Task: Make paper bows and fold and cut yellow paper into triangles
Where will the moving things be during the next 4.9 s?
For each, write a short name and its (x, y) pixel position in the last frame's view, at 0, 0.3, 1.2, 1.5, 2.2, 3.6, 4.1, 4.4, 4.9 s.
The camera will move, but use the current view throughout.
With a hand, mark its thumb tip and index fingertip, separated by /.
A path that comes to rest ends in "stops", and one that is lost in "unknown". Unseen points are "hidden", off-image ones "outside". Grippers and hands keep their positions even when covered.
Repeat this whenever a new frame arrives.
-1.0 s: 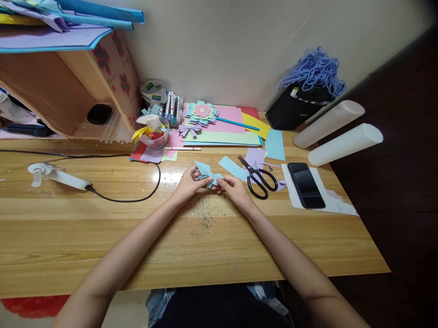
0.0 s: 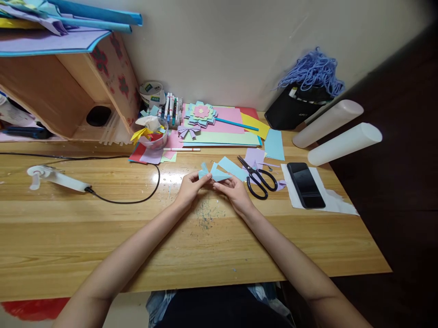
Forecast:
left hand: (212, 175)/(212, 179) (213, 180)/(211, 182) (217, 180)/(213, 184) (218, 181)/(214, 184) (217, 183)/(214, 180) (218, 182)/(217, 183) (214, 177)/(215, 179) stops
right hand: (217, 183)/(219, 177) (224, 186)/(217, 184) (218, 192)/(210, 191) (219, 192)/(212, 192) (217, 188)/(214, 189) (217, 183)/(219, 187) (216, 182)/(220, 181) (218, 182)/(219, 184) (217, 183)/(218, 186)

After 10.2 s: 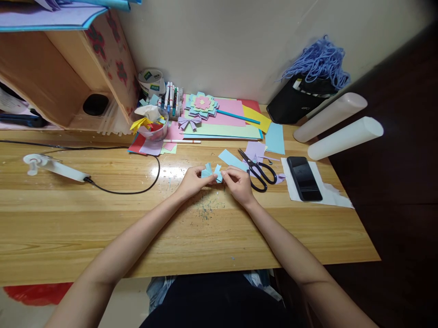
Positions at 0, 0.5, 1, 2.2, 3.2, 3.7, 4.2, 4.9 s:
light blue paper bow: (213, 173) (212, 173) (212, 174) (217, 176) (184, 173) (171, 169) stops
left hand: (219, 176)/(214, 178) (218, 175)/(213, 178) (219, 179)/(213, 180) (219, 177)/(217, 181) (181, 170)/(185, 175) (170, 167)/(175, 170) (171, 170)/(173, 174) (174, 172)/(173, 176)
right hand: (222, 173)/(223, 183) (217, 177)/(220, 186) (218, 175)/(219, 184) (227, 177)/(224, 176) (195, 176)/(188, 174) (181, 173)/(175, 172) (174, 172)/(176, 168) (177, 174)/(176, 169)

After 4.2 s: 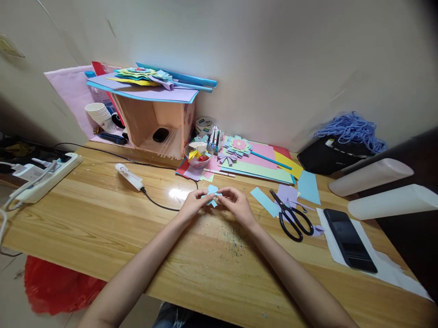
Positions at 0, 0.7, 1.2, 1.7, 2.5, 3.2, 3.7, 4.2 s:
left hand: (216, 194)/(215, 199) (218, 197)/(215, 200) (217, 196)/(217, 199) (221, 202)/(218, 202) (217, 204)/(220, 201) (217, 204)/(219, 203) (217, 200)/(213, 199) (220, 201)/(215, 202)
right hand: (218, 197)/(218, 194) (220, 200)/(219, 195) (221, 199)/(223, 197) (223, 203)/(225, 199) (223, 203)/(220, 198) (223, 203)/(224, 203) (221, 200)/(224, 200) (221, 198)/(223, 198)

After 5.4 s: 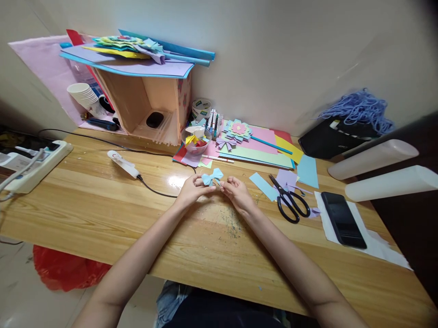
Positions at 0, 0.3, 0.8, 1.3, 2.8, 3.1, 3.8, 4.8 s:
light blue paper bow: (212, 178) (212, 179) (213, 180) (211, 180) (222, 183) stops
purple paper bow: (227, 142) (227, 142) (227, 142) (227, 142) (136, 199) (96, 209) (95, 198) (99, 197)
white hot glue gun: (124, 164) (124, 164) (124, 164) (124, 164) (124, 164) (120, 169) (128, 189) (131, 191)
left hand: (217, 188)/(210, 177) (216, 189)/(210, 180) (217, 184)/(214, 187) (215, 181)/(215, 185) (136, 201)/(142, 200) (92, 212)/(105, 216) (92, 201)/(99, 199) (95, 201)/(100, 199)
right hand: (220, 183)/(230, 184) (217, 187)/(219, 184) (215, 185)/(215, 187) (215, 185)/(215, 187) (167, 177)/(167, 177) (116, 183)/(122, 174) (129, 202)/(133, 203) (132, 205)/(139, 208)

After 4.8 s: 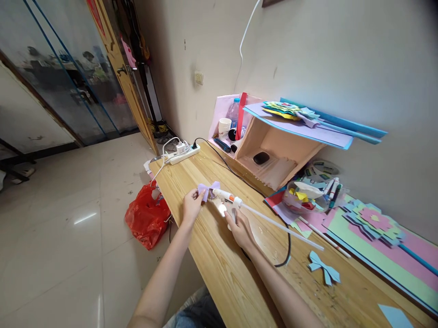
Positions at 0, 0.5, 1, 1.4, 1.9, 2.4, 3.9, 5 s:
light blue paper bow: (323, 267) (323, 267) (323, 267) (323, 261) (326, 264) (323, 250) (325, 253) (324, 258)
purple paper bow: (209, 190) (186, 185) (237, 208) (310, 241) (299, 219) (320, 245) (322, 254) (320, 256)
white hot glue gun: (229, 200) (226, 189) (228, 174) stops
left hand: (206, 191)/(205, 191) (185, 188)/(185, 190) (232, 212)/(227, 207) (311, 242)/(298, 239) (301, 222)/(291, 223) (322, 246)/(316, 248) (334, 257)/(323, 253) (334, 262)/(319, 260)
right hand: (226, 212)/(227, 218) (225, 197)/(224, 198) (238, 197)/(241, 192) (345, 265)/(355, 289) (348, 274)/(352, 279) (348, 263)/(349, 267) (348, 263)/(354, 271) (341, 263)/(336, 262)

